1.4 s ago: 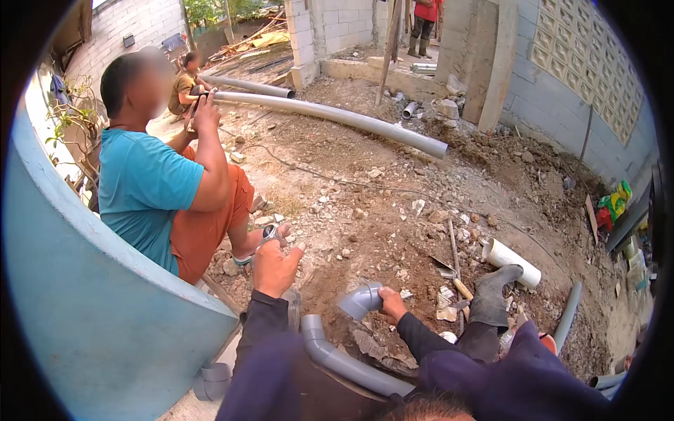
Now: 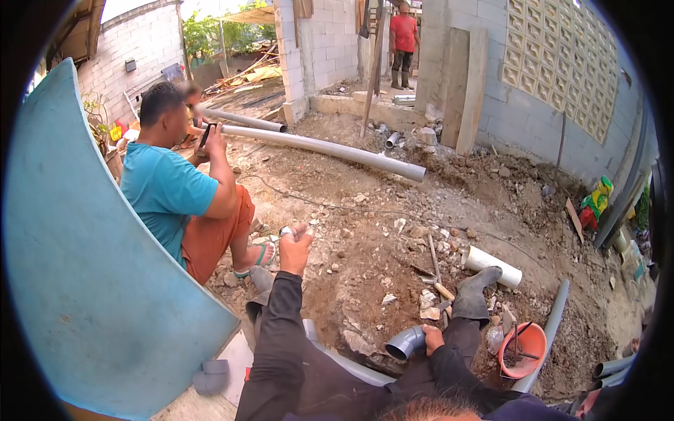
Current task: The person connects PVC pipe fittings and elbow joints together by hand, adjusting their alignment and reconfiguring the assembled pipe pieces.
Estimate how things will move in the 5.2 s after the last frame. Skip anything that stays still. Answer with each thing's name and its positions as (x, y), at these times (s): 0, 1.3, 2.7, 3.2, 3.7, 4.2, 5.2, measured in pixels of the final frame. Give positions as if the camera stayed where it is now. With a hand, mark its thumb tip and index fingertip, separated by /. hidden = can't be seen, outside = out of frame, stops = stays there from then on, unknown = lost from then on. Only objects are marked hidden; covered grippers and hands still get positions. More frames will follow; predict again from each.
grey PVC elbow fitting: (405, 342) (404, 345) (405, 348) (366, 335) (347, 337) (376, 348) (382, 344)
small metal glue cap with applicator: (286, 233) (288, 234) (310, 250) (304, 253) (301, 248) (293, 252) (294, 253)
left hand: (311, 231)/(307, 225) (312, 232)/(308, 227) (321, 268)/(309, 258) (316, 270)/(304, 265) (313, 264)/(301, 259) (307, 267)/(296, 260) (310, 269)/(299, 266)
right hand: (424, 325)/(419, 326) (420, 327)/(416, 331) (417, 330)/(415, 335) (372, 319)/(371, 320) (351, 320)/(351, 321) (386, 328)/(382, 332) (386, 327)/(385, 328)

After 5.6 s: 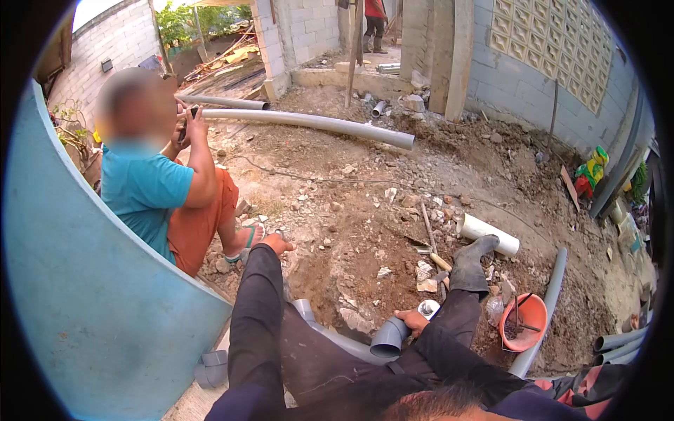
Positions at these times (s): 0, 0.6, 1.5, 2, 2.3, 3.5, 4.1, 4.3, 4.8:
grey PVC elbow fitting: (391, 336) (335, 298) (346, 328) (381, 315) (387, 323) (391, 325) (392, 301) (397, 292) (388, 285)
small metal glue cap with applicator: (280, 234) (274, 233) (282, 232) (275, 234) (275, 236) (273, 240) (277, 252) (290, 294) (288, 325)
left hand: (295, 250)/(283, 246) (288, 248)/(277, 244) (297, 254)/(289, 245) (289, 249)/(280, 245) (291, 252)/(278, 248) (287, 254)/(281, 252) (298, 259)/(288, 257) (313, 294)/(300, 296) (314, 319)/(300, 328)
right hand: (394, 310)/(393, 316) (342, 278)/(342, 283) (348, 308)/(347, 310) (392, 296)/(392, 300) (396, 306)/(395, 306) (396, 312)/(395, 314) (405, 288)/(402, 290) (413, 281)/(409, 283) (398, 276)/(396, 281)

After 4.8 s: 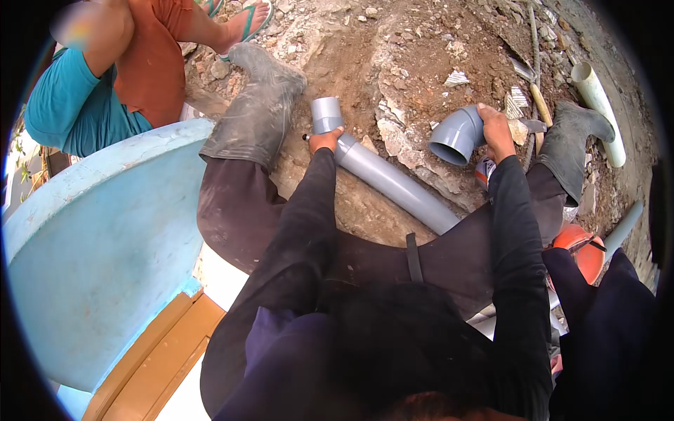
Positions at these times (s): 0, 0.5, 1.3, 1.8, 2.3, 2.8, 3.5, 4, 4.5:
right hand: (479, 105)/(473, 107) (482, 103)/(478, 101) (494, 110)/(509, 100) (355, 170)/(368, 146) (349, 144)/(369, 135) (367, 146)/(369, 134) (350, 122)/(350, 117) (360, 142)/(352, 139) (361, 126)/(354, 121)

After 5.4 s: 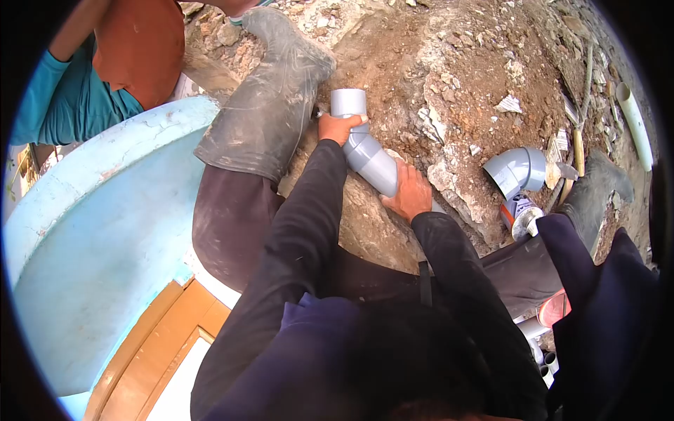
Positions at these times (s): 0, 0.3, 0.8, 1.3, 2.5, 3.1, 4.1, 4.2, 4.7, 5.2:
grey PVC elbow with short pipe stub: (353, 127) (350, 126) (361, 118) (412, 104) (443, 359) (469, 340) (458, 299) (436, 288) (110, 115) (144, 121)
small metal glue cap with applicator: (320, 115) (319, 112) (327, 95) (344, 73) hidden (377, 356) (404, 289) (389, 261) hidden hidden
left hand: (363, 119)/(351, 116) (359, 116)/(347, 114) (372, 119)/(339, 97) (420, 113)/(368, 53) (421, 371)/(459, 324) (456, 354)/(472, 378) (441, 322)/(454, 267) (416, 278)/(426, 241) (389, 251)/(410, 217) (377, 243)/(393, 221)
right hand: (386, 196)/(401, 159) (388, 196)/(403, 160) (385, 192)/(400, 156) (408, 215)/(418, 205) (424, 359)/(512, 371) (421, 336)/(488, 293) (467, 361)/(528, 292) (451, 352)/(533, 283) (86, 129)/(111, 26) (105, 109)/(161, 23)

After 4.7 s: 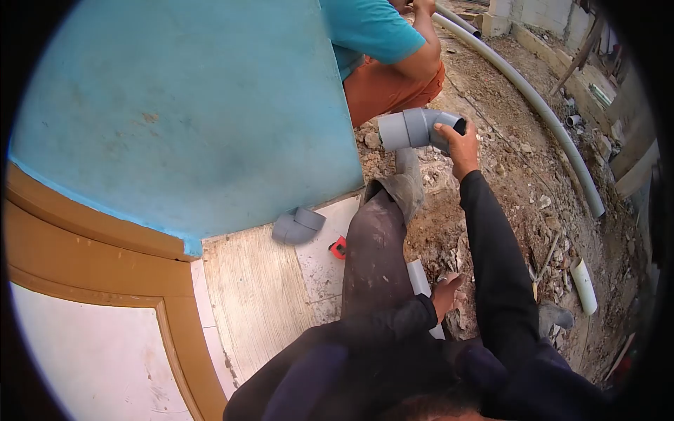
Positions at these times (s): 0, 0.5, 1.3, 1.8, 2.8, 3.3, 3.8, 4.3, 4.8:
grey PVC elbow fitting: (499, 294) (499, 294) (499, 294) (495, 293) (520, 271) (514, 272) (513, 268) (507, 265) (504, 262)
grey PVC elbow with short pipe stub: (421, 128) (431, 150) (494, 278) (472, 223) (469, 286) (464, 291) (473, 300) stops
small metal glue cap with applicator: hidden hidden (474, 249) (460, 191) (469, 251) (468, 257) (467, 274) (462, 273) (458, 272)
left hand: (462, 274)/(459, 276) (455, 272)/(457, 270) (493, 292)/(494, 265) (485, 226)/(475, 197) (480, 289)/(471, 264) (475, 291)/(473, 270) (475, 302)/(473, 293) stops
right hand: (439, 127)/(457, 117) (464, 143)/(462, 138) (501, 307)/(473, 307) (514, 298)/(516, 298) (534, 276)/(536, 269) (526, 277)/(528, 269) (528, 271)/(528, 261) (522, 266)/(521, 257) (518, 263)/(516, 256)

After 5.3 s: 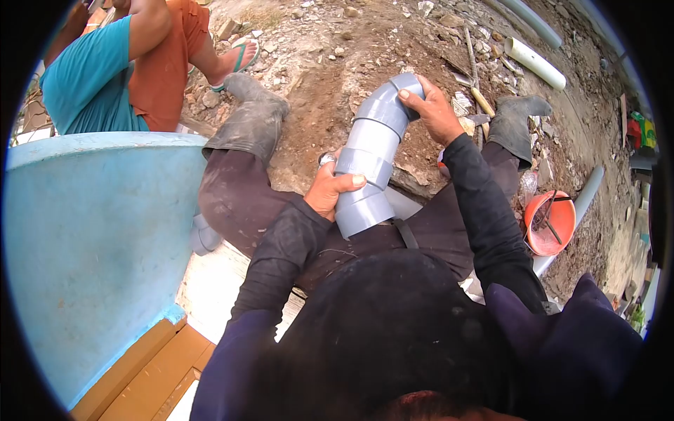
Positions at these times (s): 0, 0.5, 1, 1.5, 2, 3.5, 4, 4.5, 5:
grey PVC elbow fitting: (391, 101) (394, 99) (382, 98) (379, 96) (382, 98) (301, 108) (300, 107) (295, 109) (294, 110)
grey PVC elbow with short pipe stub: (363, 177) (365, 179) (361, 175) (357, 174) (359, 175) (309, 147) stops
small metal glue cap with applicator: (326, 160) (327, 158) (324, 164) (321, 159) (321, 159) (284, 153) (286, 153) (286, 155) (287, 159)
left hand: (362, 177)/(366, 158) (366, 186)/(362, 145) (364, 178)/(362, 162) (358, 181)/(362, 162) (359, 180)/(362, 160) (313, 150)/(307, 150) stops
right hand: (402, 90)/(399, 84) (407, 91)/(405, 83) (393, 90)/(391, 83) (389, 88)/(386, 84) (392, 88)/(388, 82) (303, 98)/(304, 95) (304, 96)/(307, 94) (299, 98)/(302, 96) (300, 99)/(300, 100)

